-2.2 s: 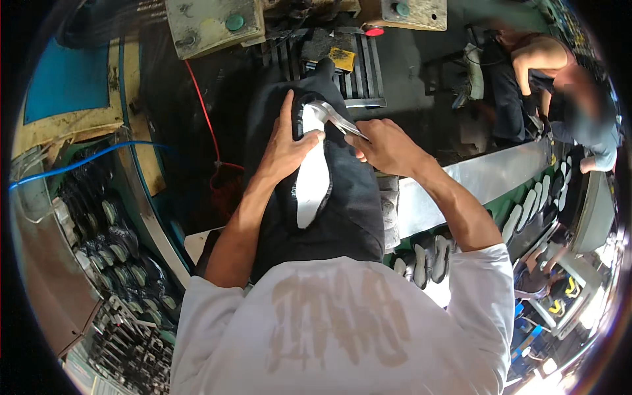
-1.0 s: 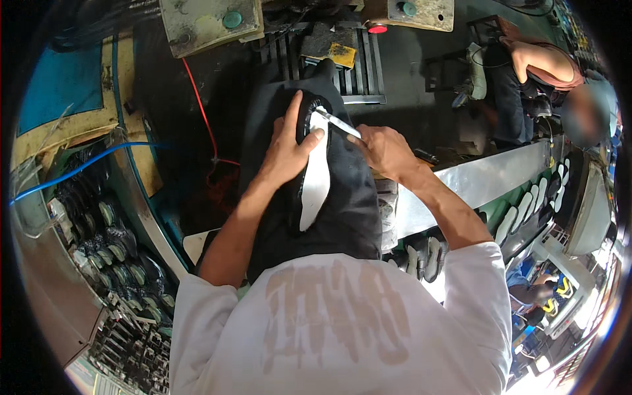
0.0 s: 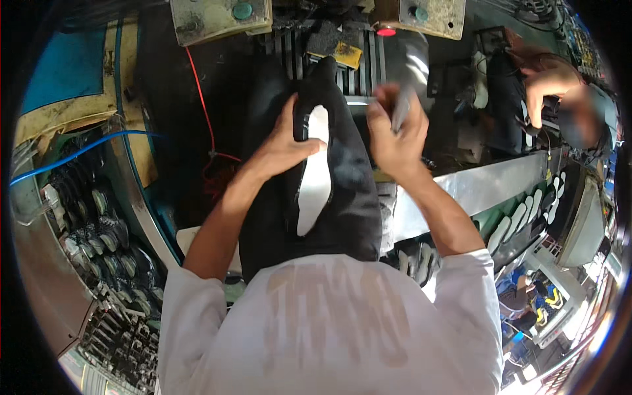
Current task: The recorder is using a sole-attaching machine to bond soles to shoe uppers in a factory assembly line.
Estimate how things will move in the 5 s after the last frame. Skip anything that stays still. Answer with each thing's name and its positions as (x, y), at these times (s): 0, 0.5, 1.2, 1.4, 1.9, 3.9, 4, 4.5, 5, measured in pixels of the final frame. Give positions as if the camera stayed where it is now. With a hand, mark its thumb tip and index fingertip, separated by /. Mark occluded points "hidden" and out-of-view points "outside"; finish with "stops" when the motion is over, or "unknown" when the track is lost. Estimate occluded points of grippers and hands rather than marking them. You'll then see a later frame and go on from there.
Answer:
black shoe with white insole: (313, 170) (316, 168) (307, 168) (309, 173) (314, 171) (331, 195) (332, 191) (400, 203) (401, 205)
metal lasting pliers: (407, 94) (347, 95) (431, 136) (341, 133) (339, 151) (365, 148) (368, 150) (455, 226) (464, 241)
left hand: (317, 143)/(294, 96) (318, 137)/(290, 96) (303, 189)/(290, 152) (303, 191)/(293, 151) (313, 190)/(287, 152) (324, 216)/(312, 159) (326, 213)/(314, 156) (401, 210)/(412, 181) (400, 208)/(407, 181)
right hand: (356, 117)/(362, 106) (355, 113)/(362, 98) (386, 147)/(394, 140) (361, 160)/(370, 147) (360, 174)/(366, 165) (382, 169)/(391, 160) (377, 173)/(384, 164) (451, 236)/(433, 235) (464, 245)/(444, 232)

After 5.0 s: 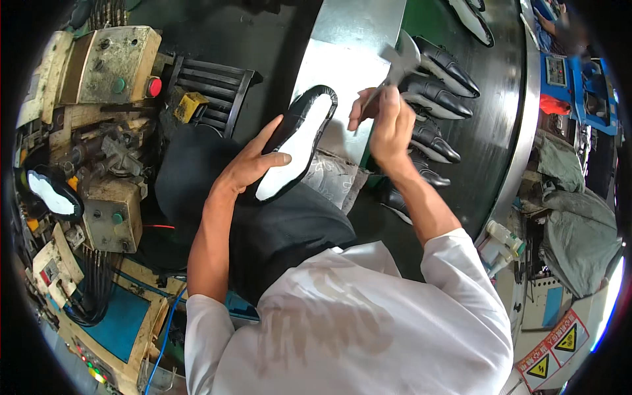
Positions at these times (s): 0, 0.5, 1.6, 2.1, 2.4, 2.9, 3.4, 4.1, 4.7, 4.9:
black shoe with white insole: (298, 144) (293, 145) (175, 257) (304, 351) (322, 346) (379, 353) (401, 280) hidden hidden hidden
metal lasting pliers: (389, 79) (338, 91) hidden hidden hidden hidden hidden hidden (328, 131) (328, 131)
left hand: (287, 156)/(283, 119) (285, 154)/(280, 117) (214, 285)/(171, 281) (305, 348)/(310, 358) (321, 346)/(330, 353) (386, 337)/(392, 354) (403, 278)/(405, 281) (172, 291)/(163, 282) (251, 305)/(231, 291) (273, 317)/(252, 307)
right hand: (391, 85)/(359, 106) (340, 102)/(341, 118) (154, 230)/(145, 204) (179, 195)/(183, 192) (176, 200)/(180, 196) (175, 197)/(179, 195) (167, 189)/(170, 187) (403, 70)/(402, 63) (399, 227)/(414, 199) (397, 221)/(414, 195)

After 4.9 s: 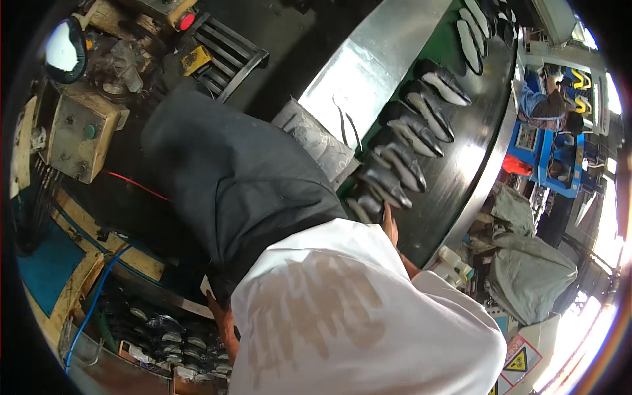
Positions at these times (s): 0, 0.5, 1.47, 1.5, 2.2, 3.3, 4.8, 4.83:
black shoe with white insole: (366, 205) (397, 152) (209, 155) (208, 156) (223, 168) (224, 161) (147, 5) (130, 2)
left hand: (227, 303)/(205, 288) (185, 193)/(177, 170) (173, 129)/(157, 109) (173, 132)/(157, 112) (169, 122)/(163, 119) (180, 129)/(179, 113) unknown
right hand: (370, 222)/(390, 201) (393, 159)/(410, 152) (189, 106)/(193, 85) (190, 108)/(191, 87) (191, 113)/(191, 101) (208, 113)/(200, 101) (208, 71)/(163, 41) (192, 60)/(143, 34)

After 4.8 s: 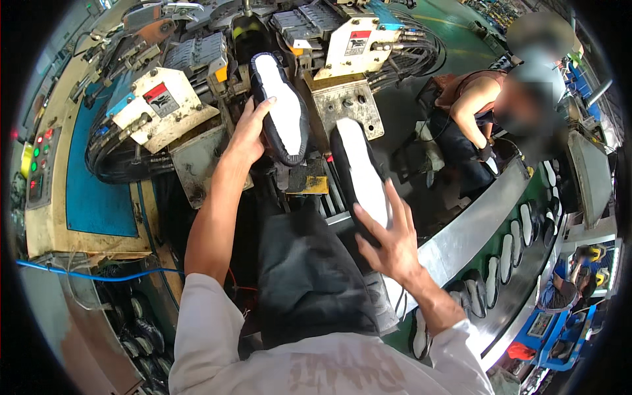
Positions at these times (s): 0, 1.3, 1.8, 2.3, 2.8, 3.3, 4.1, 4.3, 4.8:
black shoe with white insole: (360, 178) (257, 58) (248, 61) (257, 73) stops
black laced shoe with white insole: (279, 109) (230, 197) (239, 173) (160, 321) outside outside hidden hidden hidden
black shoe with white insole: (422, 334) (422, 334) (422, 334) (422, 334) (422, 334) (422, 334) (422, 334) (422, 334) (440, 342)
left hand: (266, 99)/(272, 95) (218, 234)/(218, 207) (262, 229)/(221, 193) (209, 324)/(172, 318) outside outside (190, 308)/(186, 295) (287, 251)/(295, 240) (383, 284)/(392, 279)
right hand: (363, 240)/(355, 209) (260, 97)/(251, 75) (260, 74)/(250, 50) (300, 212)/(293, 198) (295, 210)/(290, 196) (299, 196)/(293, 189) (422, 229)/(424, 219) (477, 309)/(477, 309) (400, 346)/(419, 338)

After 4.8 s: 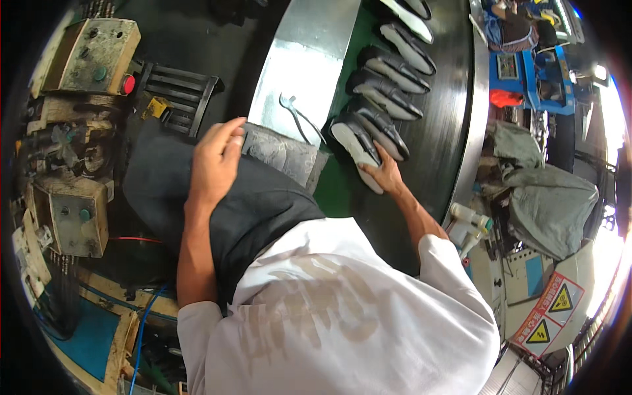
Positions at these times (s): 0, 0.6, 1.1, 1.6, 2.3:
black shoe with white insole: (357, 153) (189, 173) (198, 195) (210, 193) (206, 185)
left hand: (236, 138)/(241, 121) (124, 153)/(122, 144) (138, 189)/(130, 175) (147, 183)/(142, 169) (160, 184)/(144, 178)
right hand: (361, 165)/(376, 140) (182, 175)/(186, 128) (150, 191)/(136, 159) (160, 187)/(148, 159) (162, 166)/(162, 155)

